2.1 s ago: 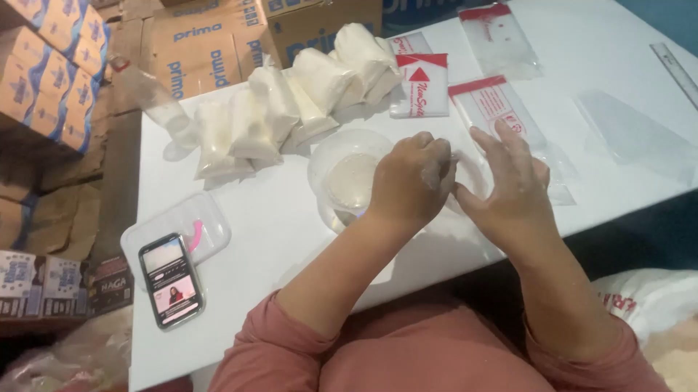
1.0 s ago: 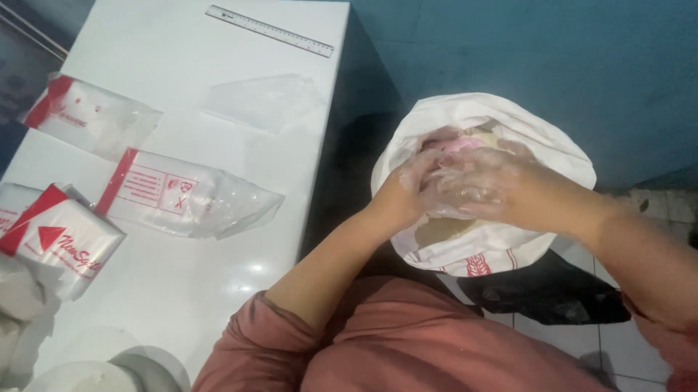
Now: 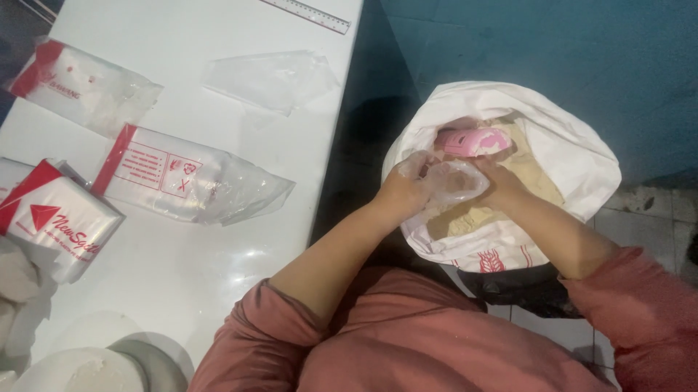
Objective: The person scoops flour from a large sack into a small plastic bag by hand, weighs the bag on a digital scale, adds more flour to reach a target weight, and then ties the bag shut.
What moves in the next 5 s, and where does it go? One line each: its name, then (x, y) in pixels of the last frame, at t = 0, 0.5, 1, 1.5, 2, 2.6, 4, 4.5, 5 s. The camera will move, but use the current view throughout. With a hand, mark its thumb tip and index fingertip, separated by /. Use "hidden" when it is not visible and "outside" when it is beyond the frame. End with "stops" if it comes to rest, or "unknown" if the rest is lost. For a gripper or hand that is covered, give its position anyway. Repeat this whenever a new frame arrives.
small clear plastic bag: (450, 183) (450, 184) (452, 184) (452, 185) (446, 198) (453, 186) (452, 178) (451, 188) (453, 192)
clear plastic scoop: hidden hidden (476, 214) (528, 168) (463, 182) hidden (512, 167) (496, 159) (469, 181)
left hand: (442, 167)/(438, 164) (437, 167)/(437, 168) (439, 169)/(437, 168) (443, 168)/(434, 179) (435, 178)/(444, 190) (435, 176)/(433, 173) (446, 163)/(441, 166) (454, 192)/(445, 171) (458, 195)/(441, 175)
right hand: (456, 189)/(459, 176) (467, 187)/(469, 183) (468, 185)/(473, 186) (542, 131)/(531, 143) (458, 179)/(469, 157) (485, 179)/(495, 167) (527, 135)/(524, 140) (518, 128)/(515, 140) (473, 166)/(485, 155)

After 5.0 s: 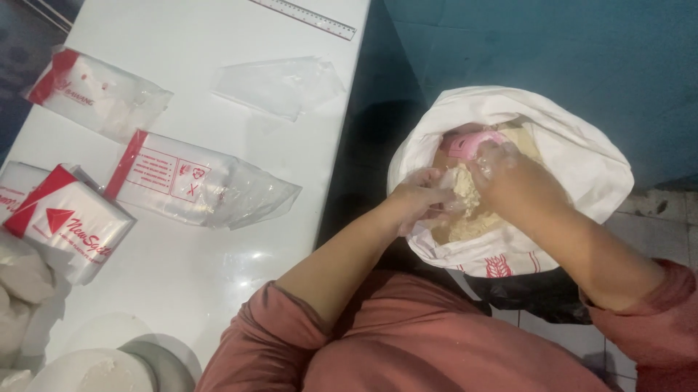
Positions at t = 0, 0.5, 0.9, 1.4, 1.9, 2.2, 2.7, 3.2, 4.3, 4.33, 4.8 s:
small clear plastic bag: (455, 194) (450, 189) (452, 196) (451, 189) (452, 173) (451, 176) (445, 186) (458, 184) (444, 180) (444, 180) (450, 191)
clear plastic scoop: (470, 183) (463, 185) (502, 180) (489, 198) (479, 212) (513, 191) (484, 174) (478, 177) (471, 215) (473, 214) (509, 174)
left hand: (459, 197)/(443, 177) (441, 175)/(440, 173) (436, 182)/(442, 191) (432, 171)/(434, 172) (440, 170)/(442, 164) (440, 185)/(444, 174) (446, 192)/(448, 173) (443, 190)/(441, 165) (425, 173)/(419, 144) (424, 173)/(418, 144) (435, 186)/(426, 152)
right hand: (474, 169)/(486, 157) (471, 177)/(481, 168) (525, 160)/(531, 151) (457, 208)/(460, 197) (476, 184)/(477, 183) (520, 166)/(517, 174) (492, 139)/(502, 150) (482, 169)/(489, 152) (466, 188)/(464, 193) (471, 186)/(469, 191) (524, 151)/(518, 151)

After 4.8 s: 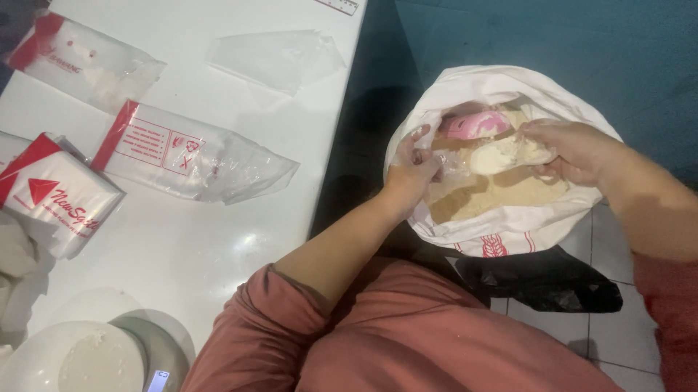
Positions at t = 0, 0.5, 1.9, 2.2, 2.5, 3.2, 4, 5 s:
small clear plastic bag: (450, 168) (449, 178) (440, 176) (440, 179) (440, 181) (447, 189) (445, 188) (446, 183)
clear plastic scoop: (508, 155) (464, 173) (463, 204) (465, 202) (487, 184) (466, 170) (497, 154) (476, 197)
left hand: (436, 163)/(427, 129) (442, 173)/(420, 134) (427, 154)/(427, 154) (427, 154)/(427, 160) (427, 155)/(423, 166) (434, 162)/(436, 163) (429, 169)/(428, 169) (432, 165)/(431, 164)
right hand: (524, 131)/(518, 132) (464, 165)/(469, 155) (460, 193)/(454, 181) (453, 185)/(453, 184) (490, 157)/(485, 164) (456, 148)/(471, 147) (515, 153)/(522, 135) (480, 176)/(482, 174)

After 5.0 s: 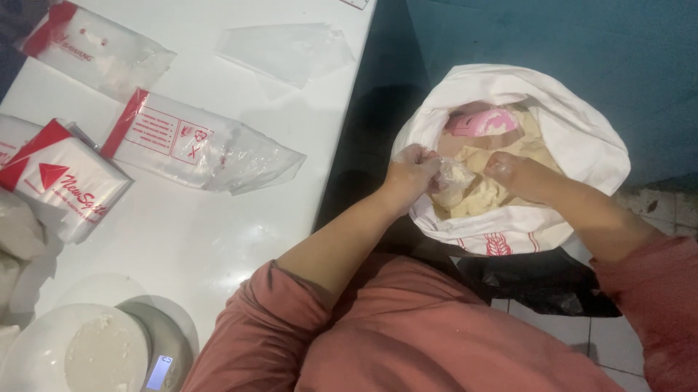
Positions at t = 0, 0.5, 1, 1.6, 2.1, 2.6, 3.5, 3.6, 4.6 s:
clear plastic scoop: (481, 195) (519, 165) (474, 172) (497, 165) (476, 199) (484, 193) (468, 172) (467, 171) (481, 197)
left hand: (438, 161)/(437, 160) (445, 164)/(441, 155) (449, 169)/(449, 154) (435, 166)/(434, 148) (434, 164)/(436, 148) (435, 164)/(441, 152) (446, 168)/(447, 150) (442, 167)/(444, 146) (432, 167)/(439, 146)
right hand: (485, 174)/(488, 173) (531, 132)/(526, 140) (470, 154)/(482, 147) (508, 158)/(530, 142) (478, 187)/(470, 171) (491, 164)/(486, 171) (475, 148)/(478, 152) (478, 149)/(486, 151) (484, 177)/(486, 175)

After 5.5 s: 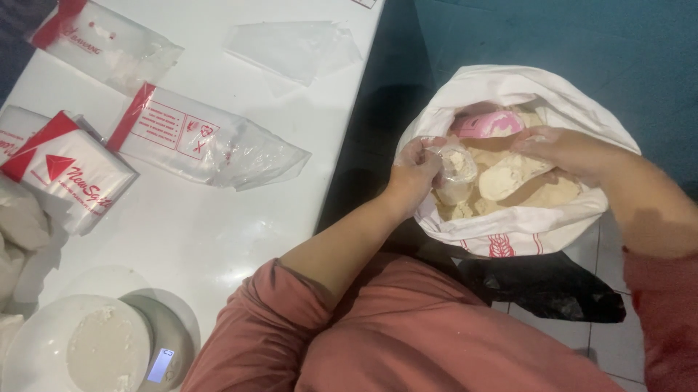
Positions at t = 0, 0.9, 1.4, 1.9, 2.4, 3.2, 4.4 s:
clear plastic scoop: (513, 174) (483, 156) (481, 182) (480, 199) (508, 177) (470, 172) hidden
right hand: (516, 146)/(512, 147) (491, 152)/(498, 137) (485, 152)/(482, 145) (482, 176)/(483, 174) (508, 147)/(506, 149) (472, 158)/(485, 148) (483, 160)/(484, 159)

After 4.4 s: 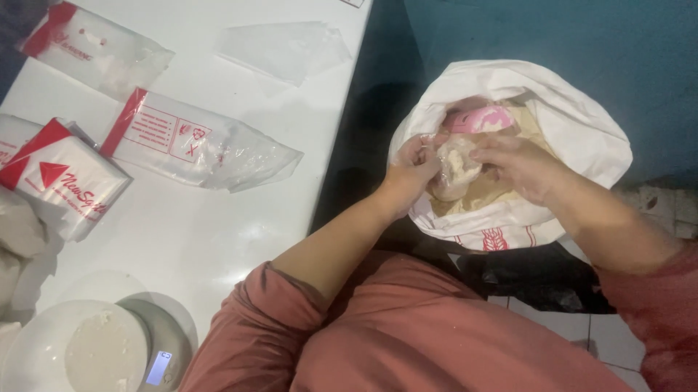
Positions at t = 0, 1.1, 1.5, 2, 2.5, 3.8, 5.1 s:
small clear plastic bag: (457, 167) (486, 142) (503, 122) (540, 104) (526, 114) (530, 127) (519, 129)
left hand: (435, 161)/(443, 139) (468, 181)/(450, 120) (506, 182)/(460, 106) (466, 188)/(461, 190) (474, 125)/(511, 137) (457, 168)/(454, 145) (455, 132)/(490, 152)
right hand: (472, 154)/(474, 153) (550, 110)/(544, 112) (562, 112)/(568, 115) (640, 89)/(643, 94) (643, 63)/(628, 91) (571, 72)/(578, 72) (602, 65)/(595, 81)

